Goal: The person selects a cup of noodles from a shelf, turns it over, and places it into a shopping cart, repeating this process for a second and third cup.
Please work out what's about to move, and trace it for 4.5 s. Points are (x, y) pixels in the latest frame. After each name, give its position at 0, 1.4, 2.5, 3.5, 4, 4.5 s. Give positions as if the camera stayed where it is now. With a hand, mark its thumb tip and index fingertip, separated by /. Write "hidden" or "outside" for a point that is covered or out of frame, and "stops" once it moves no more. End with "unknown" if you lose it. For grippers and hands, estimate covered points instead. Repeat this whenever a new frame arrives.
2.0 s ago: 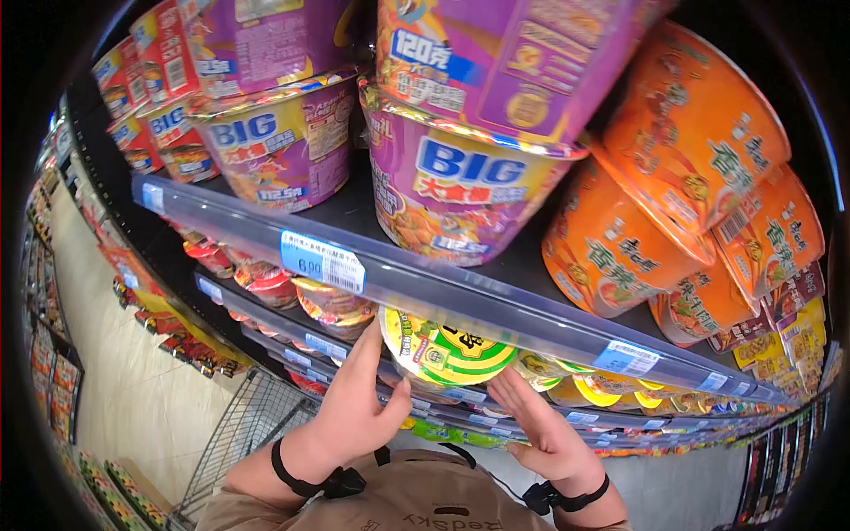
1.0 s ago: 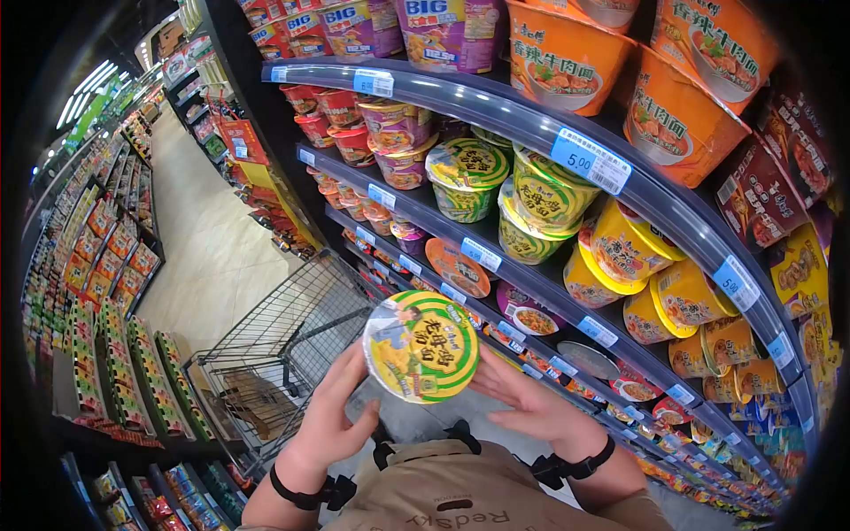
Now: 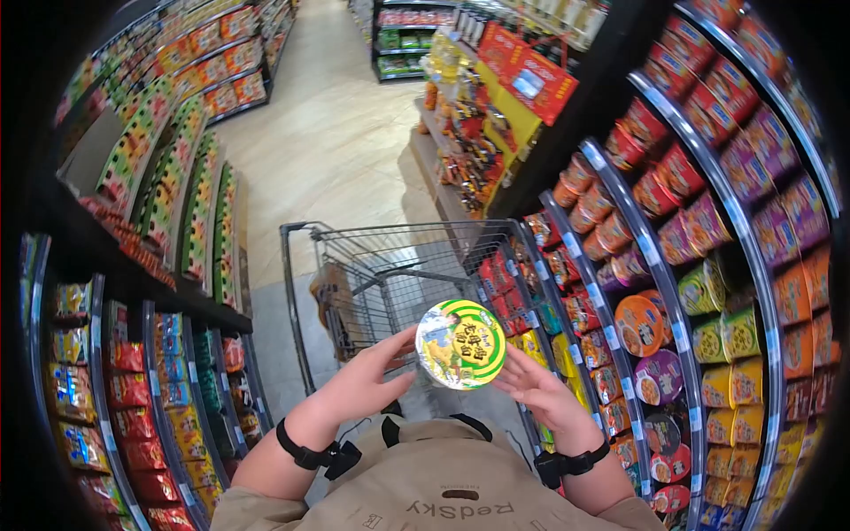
green and yellow noodle cup: (460, 345) (415, 344) stops
left hand: (413, 378)/(419, 325) (403, 351)/(398, 357) (370, 297)/(370, 294) (373, 350)/(373, 341) (529, 327)/(534, 319) (714, 325)/(726, 321)
right hand: (511, 398)/(499, 343) (424, 329)/(422, 330) (466, 303)/(462, 307) (560, 434)/(554, 429) (649, 423)/(649, 410) (723, 401)/(744, 376)

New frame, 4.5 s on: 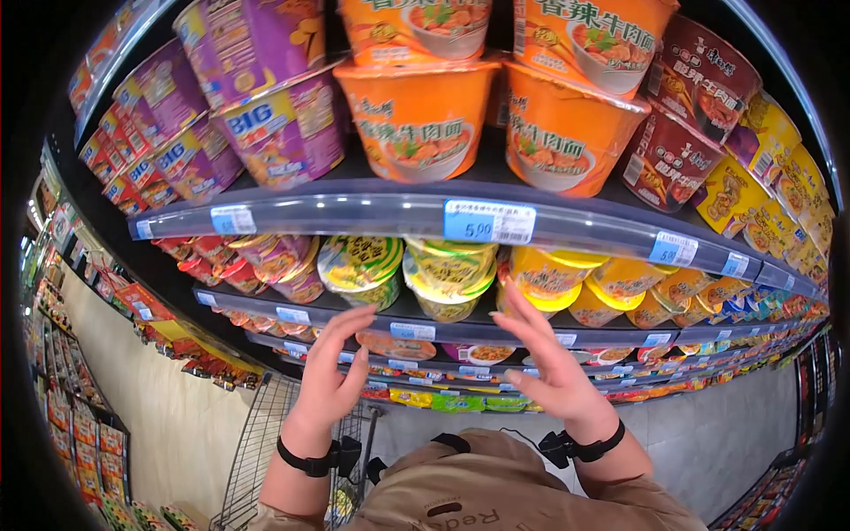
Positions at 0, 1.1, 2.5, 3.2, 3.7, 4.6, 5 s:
green and yellow noodle cup: (449, 263) (369, 316) outside (325, 518) (335, 512) (325, 509) (325, 509)
left hand: (363, 350)/(370, 320) (338, 397)/(298, 330) outside outside/(327, 529) (335, 521)/(341, 523) (313, 525)/(313, 522) outside
right hand: (513, 376)/(501, 315) (497, 356)/(444, 305) outside (305, 511)/(310, 504) (313, 503)/(319, 499) (308, 487)/(314, 484) (317, 476)/(321, 471)

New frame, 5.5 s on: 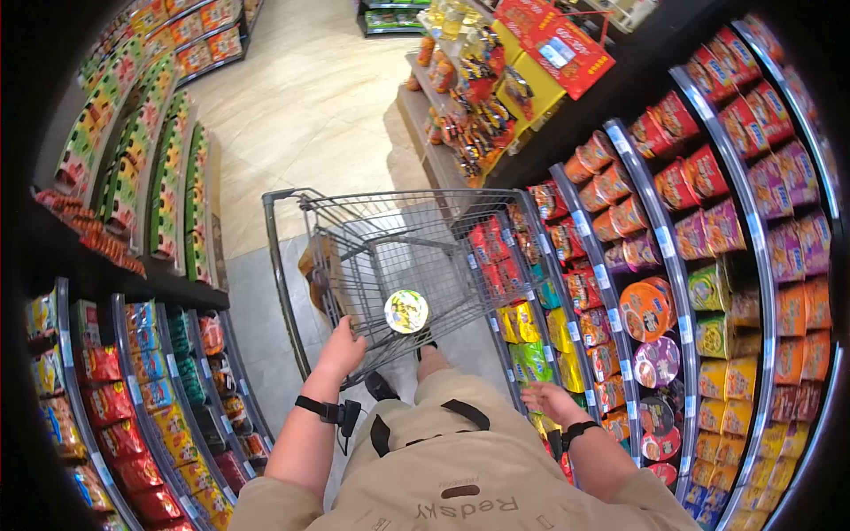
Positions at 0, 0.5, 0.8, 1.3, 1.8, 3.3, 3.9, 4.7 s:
yellow tomato noodle cup: (741, 378) (741, 378) (741, 378) (741, 378) (741, 378) (701, 331) (490, 337) (411, 314)
left hand: (363, 339)/(351, 321) (418, 326)/(408, 304) (525, 319)/(524, 298) (694, 351)/(700, 345) (738, 370)/(748, 355) (682, 357)/(691, 307) (433, 385)/(425, 334) (378, 332)/(376, 329)
right hand: (536, 391)/(529, 384) (559, 410)/(551, 404) (602, 417)/(600, 410) (709, 420)/(715, 411) (722, 420)/(737, 403) (700, 397)/(708, 343) (572, 398)/(542, 320) (473, 331)/(445, 302)

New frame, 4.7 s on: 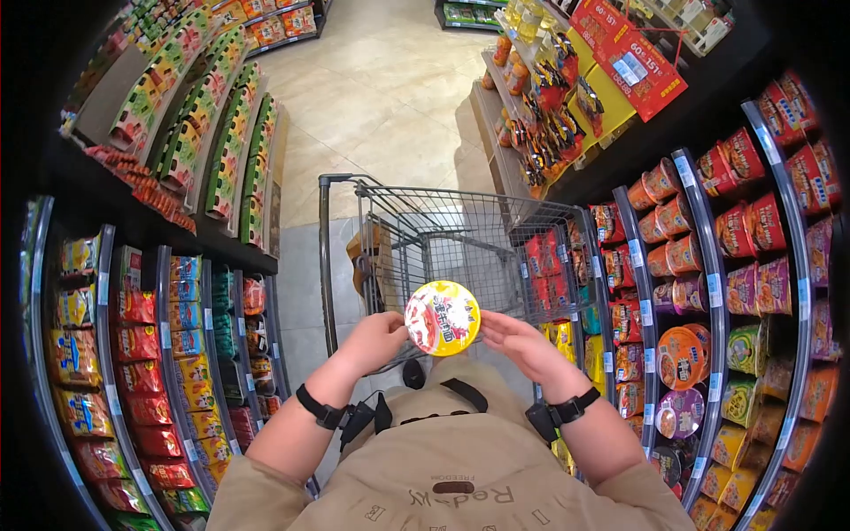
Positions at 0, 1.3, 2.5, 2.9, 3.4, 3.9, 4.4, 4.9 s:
yellow tomato noodle cup: (731, 447) (731, 447) (731, 447) (731, 447) (731, 447) (737, 451) (739, 458) (746, 463)
left hand: (406, 330)/(406, 326) (422, 319)/(423, 322) unknown
right hand: (499, 348)/(480, 313) (480, 312)/(466, 303) unknown

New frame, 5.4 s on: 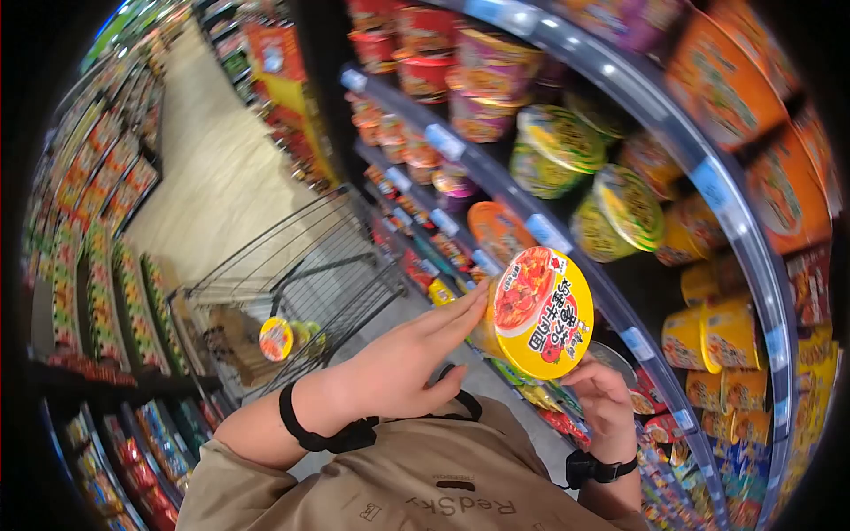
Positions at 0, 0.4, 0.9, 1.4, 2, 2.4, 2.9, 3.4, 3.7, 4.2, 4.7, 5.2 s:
yellow tomato noodle cup: (535, 313) (282, 336) (201, 357) (237, 300) (322, 296) (330, 311) stops
left hand: (455, 372)/(488, 293) (244, 388)/(232, 327) (195, 400)/(182, 355) (226, 334)/(226, 307) (313, 304)/(311, 308) (332, 320)/(331, 326) (323, 305)/(329, 307) (243, 319)/(249, 310) (214, 346)/(219, 335) (234, 349)/(244, 342) (316, 291)/(328, 281) (530, 226)/(551, 204)
right hand: (583, 409)/(563, 385) (382, 410)/(336, 360) (238, 387)/(225, 337) (263, 310)/(264, 284) (332, 290)/(333, 287) (330, 300)/(334, 298) (335, 308)/(337, 303) (335, 277)/(336, 277) (348, 294)/(346, 286) (423, 393)/(421, 378) (510, 379)/(508, 360) (635, 325)/(641, 290)

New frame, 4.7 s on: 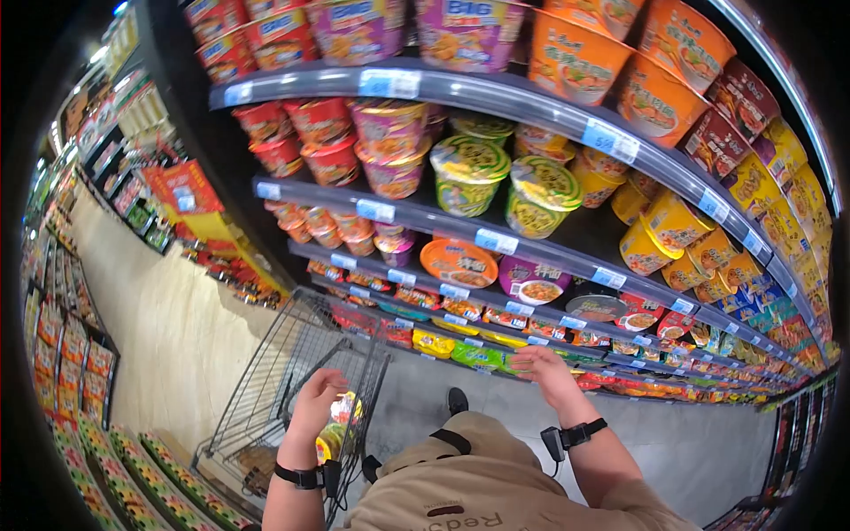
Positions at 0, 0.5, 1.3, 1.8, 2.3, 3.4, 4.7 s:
green and yellow noodle cup: (542, 195) (542, 195) (545, 210) (553, 228) (452, 310) (305, 486) (347, 402)
left hand: (334, 387)/(339, 374) (481, 242)/(487, 217) (539, 191)/(522, 183) (544, 241)/(519, 197) (441, 337)/(402, 297) (296, 505)/(285, 494) (349, 415)/(341, 418)
right hand: (529, 365)/(518, 352) (597, 265)/(586, 238) (574, 216)/(565, 202) (574, 234)/(573, 199) (483, 310)/(466, 257) (296, 483)/(286, 461) (342, 390)/(340, 385)

